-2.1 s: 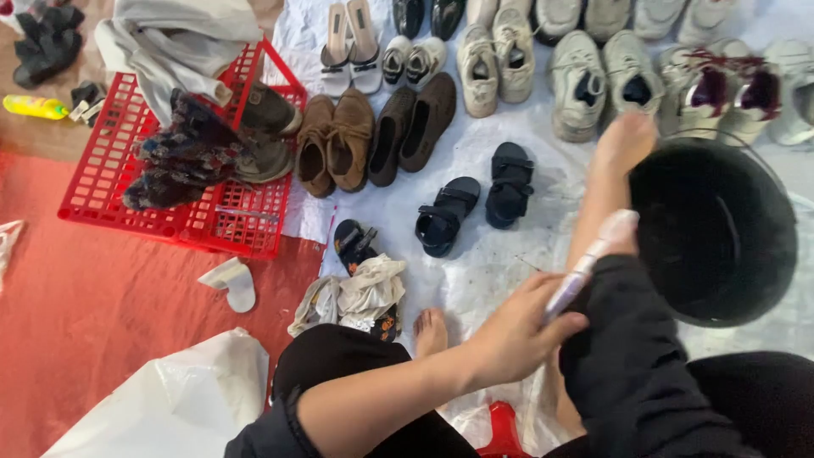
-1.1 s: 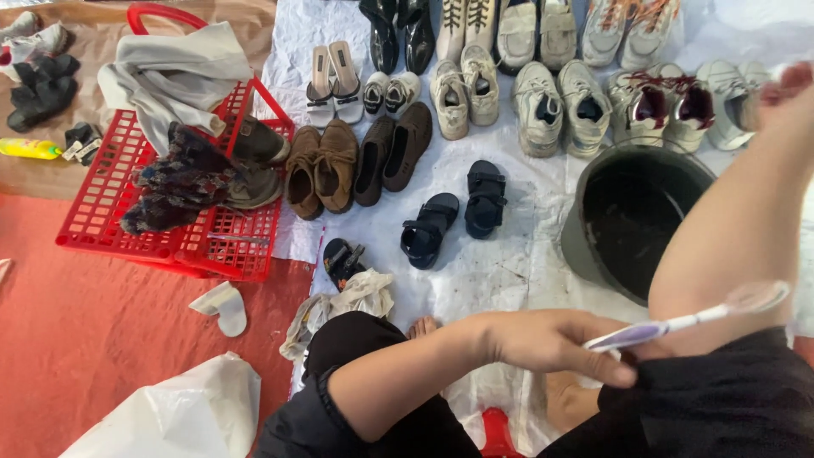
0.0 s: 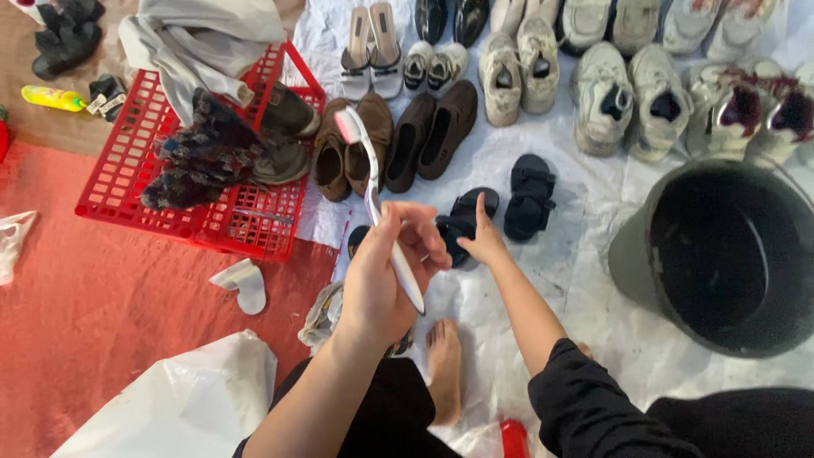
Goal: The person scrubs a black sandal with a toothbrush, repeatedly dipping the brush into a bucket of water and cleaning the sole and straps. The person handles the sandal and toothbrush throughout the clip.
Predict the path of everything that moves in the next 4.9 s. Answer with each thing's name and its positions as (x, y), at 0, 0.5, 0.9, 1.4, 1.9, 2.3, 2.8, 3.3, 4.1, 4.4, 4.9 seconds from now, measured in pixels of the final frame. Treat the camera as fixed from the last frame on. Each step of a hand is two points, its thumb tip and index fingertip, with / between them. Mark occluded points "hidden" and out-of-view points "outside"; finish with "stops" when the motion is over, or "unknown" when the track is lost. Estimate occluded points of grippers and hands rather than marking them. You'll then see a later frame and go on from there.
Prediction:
white and purple toothbrush: (378, 214) (424, 200) (371, 141) (466, 161) (518, 193) (558, 197) (569, 188) (508, 155) (559, 185) (567, 212) (562, 187)
black strap sandal: (463, 224) (474, 231) (516, 279) (675, 440) outside (696, 446) outside (612, 333) (697, 400) outside outside
left hand: (386, 211)/(431, 215) (442, 205)/(475, 209) (393, 162)/(386, 138) (500, 194)/(491, 150) (546, 225)/(530, 183) (563, 230)/(556, 165) (600, 248)/(599, 172) (528, 196)/(513, 154) (571, 230)/(561, 176) (566, 224)/(571, 158) (547, 238)/(562, 191)
right hand: (459, 240)/(483, 193) (446, 248)/(452, 220) (484, 239)/(491, 213) (569, 267)/(583, 197) (559, 226)/(604, 210) (591, 214)/(603, 223) (671, 249)/(651, 281) (705, 224)/(677, 198) (628, 218)/(653, 193) (592, 240)/(614, 220) (576, 261)/(572, 224)

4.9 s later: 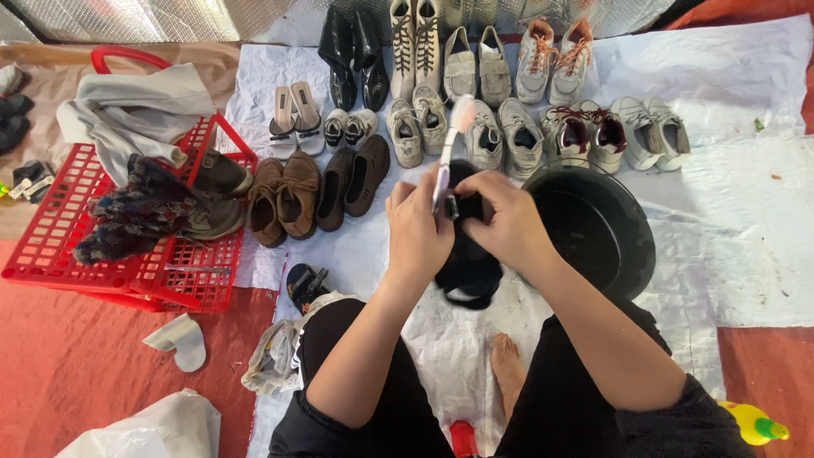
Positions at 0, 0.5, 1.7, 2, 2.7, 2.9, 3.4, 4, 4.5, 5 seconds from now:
white and purple toothbrush: (444, 168) (406, 156) (341, 168) (363, 190) (484, 189) (510, 194) (507, 193) (508, 192) (504, 187) (536, 258)
black strap sandal: (467, 239) (436, 251) (451, 222) (454, 238) (509, 159) (505, 163) (489, 163) (482, 170) (478, 174) (600, 146)
left hand: (443, 207)/(443, 169) (412, 191)/(412, 184) (367, 176)/(359, 181) (375, 174)/(372, 186) (483, 229)/(484, 217) (488, 219)/(494, 184) (480, 229)/(502, 182) (481, 233)/(502, 188) (479, 229)/(498, 182) (517, 266)/(532, 254)
right hand: (467, 221)/(456, 192) (452, 228)/(461, 219) (499, 216)/(487, 199) (513, 211)/(483, 188) (568, 144)/(568, 155) (566, 147)/(567, 160) (557, 158)/(550, 163) (545, 161)/(535, 156) (533, 166)/(530, 165) (676, 141)/(676, 140)

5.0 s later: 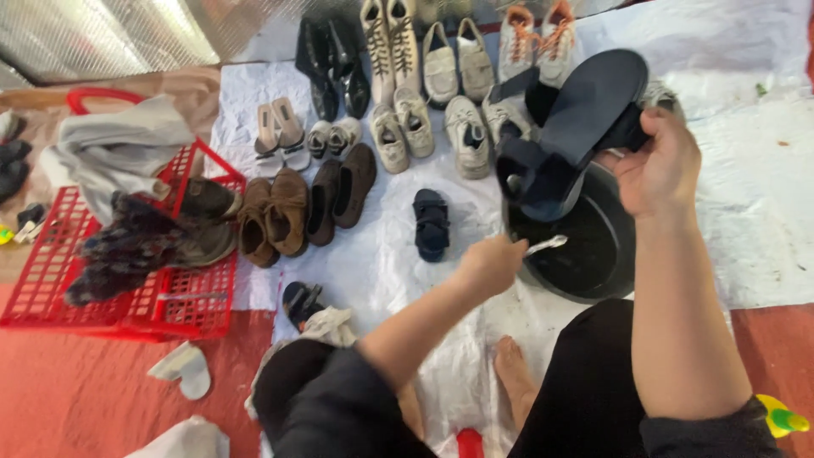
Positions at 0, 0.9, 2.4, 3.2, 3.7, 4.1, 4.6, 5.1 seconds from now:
white and purple toothbrush: (524, 252) (516, 263) (498, 201) (497, 185) (397, 203) (355, 170) (379, 166) (407, 206)
black strap sandal: (572, 134) (557, 160) (503, 149) (471, 164) (483, 147) (468, 175) (484, 205) (524, 164)
left hand: (505, 262)/(520, 249) (516, 275)/(517, 268) (489, 246)/(499, 203) (487, 233)/(493, 187) (429, 186)/(420, 206) (403, 192)/(378, 192) (420, 207)/(392, 193) (427, 191)/(419, 203)
right hand: (648, 120)/(648, 120) (614, 127)/(616, 126) (567, 119)/(570, 137) (540, 131)/(544, 143) (559, 133)/(551, 142) (517, 186)/(510, 131) (526, 150)/(569, 179) (567, 115)/(556, 133)

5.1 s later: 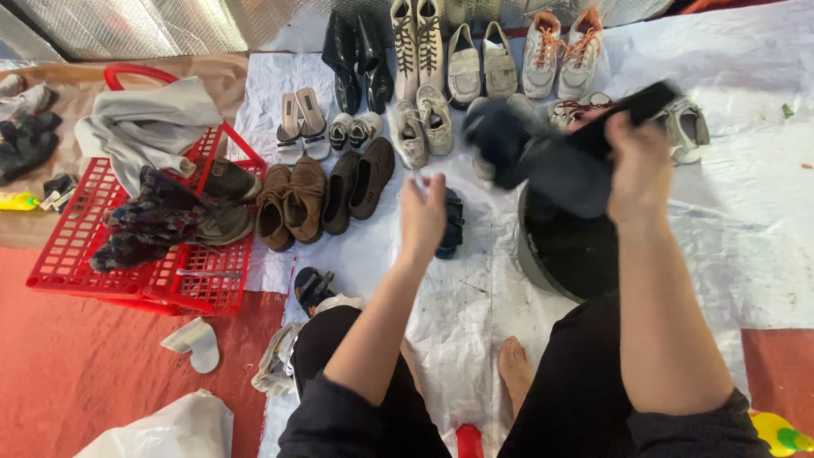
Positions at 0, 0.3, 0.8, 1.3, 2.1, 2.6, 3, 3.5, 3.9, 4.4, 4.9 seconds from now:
white and purple toothbrush: (421, 193) (566, 253) (562, 263) (573, 265) (440, 154) (325, 79) (329, 54) (484, 159) (549, 230) (567, 258) (550, 259)
black strap sandal: (541, 155) (620, 129) (621, 124) (606, 121) (507, 159) (363, 32) (405, 55) (555, 174) (598, 167) (602, 142) (601, 120)
left hand: (442, 179)/(433, 191) (569, 247)/(554, 250) (553, 272)/(552, 269) (581, 268)/(568, 266) (495, 160)/(464, 161) (339, 37)/(342, 64) (399, 63)/(369, 68) (539, 175)/(507, 171) (558, 233)/(539, 229) (549, 268)/(555, 264) (529, 274)/(542, 250)
right hand: (588, 108)/(576, 126) (701, 104)/(686, 115) (721, 104)/(689, 111) (705, 124)/(678, 108) (606, 140)/(586, 150) (412, 330)/(356, 356) (358, 396)/(342, 356) (607, 148)/(598, 148) (708, 139)/(647, 149) (709, 153)/(648, 139) (709, 141)/(654, 115)

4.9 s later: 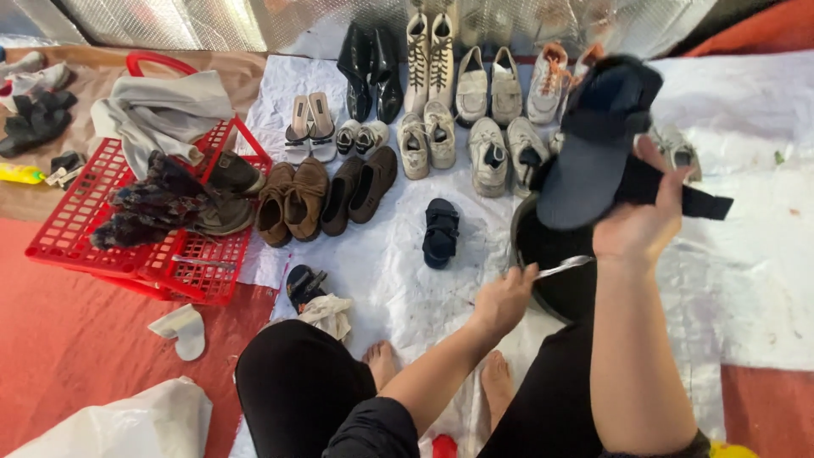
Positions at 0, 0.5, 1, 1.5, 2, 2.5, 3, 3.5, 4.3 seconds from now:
white and purple toothbrush: (539, 274) (450, 220) (535, 213) (515, 184) (519, 190) (538, 198) (556, 212) (525, 188) (542, 199)
black strap sandal: (595, 142) (580, 127) (547, 121) (501, 130) (510, 129) (524, 122) (536, 121) (520, 130) (508, 139)
left hand: (518, 286)/(533, 264) (450, 225)/(452, 231) (518, 257)/(531, 208) (506, 242)/(507, 182) (507, 248)/(513, 192) (525, 255)/(534, 204) (534, 270)/(555, 239) (505, 237)/(517, 182) (529, 255)/(535, 197)
right hand: (690, 171)/(644, 143) (658, 167)/(619, 133) (619, 159)/(584, 124) (585, 161)/(536, 127) (584, 158)/(519, 151) (604, 156)/(528, 188) (617, 169)/(570, 120) (625, 170)/(597, 123) (629, 179)/(579, 116)

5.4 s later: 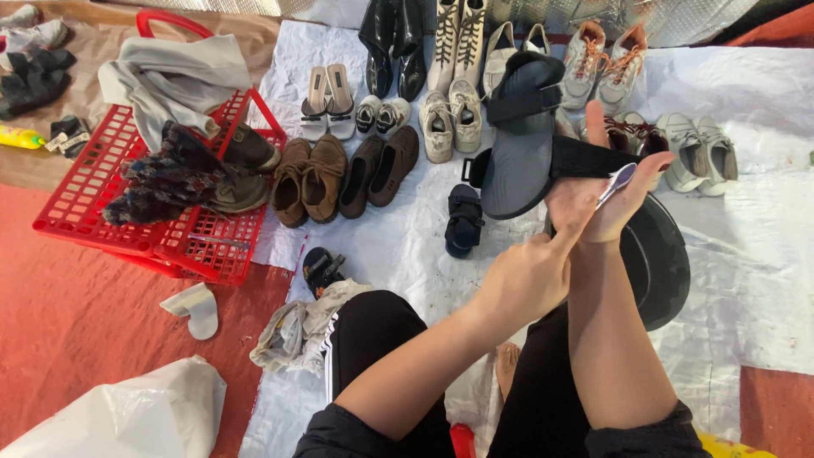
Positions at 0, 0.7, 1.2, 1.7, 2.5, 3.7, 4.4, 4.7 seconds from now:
white and purple toothbrush: (594, 207) (509, 191) (541, 186) (549, 188) (437, 193) (419, 175) (386, 159) (421, 169)
black strap sandal: (521, 137) (504, 179) (492, 209) (487, 211) (523, 170) (470, 182) (439, 177) (468, 181)
left hand: (559, 256)/(590, 201) (470, 210)/(512, 175) (509, 213)/(542, 177) (504, 225)/(541, 184) (474, 206)/(446, 212) (463, 188)/(443, 180) (424, 182)/(411, 157) (451, 189)/(443, 153)
right hand: (667, 158)/(589, 100) (646, 146)/(549, 132) (622, 149)/(556, 115) (629, 151)/(555, 114) (699, 157)/(652, 93) (599, 153)/(578, 128) (614, 154)/(615, 139) (569, 153)/(562, 135)

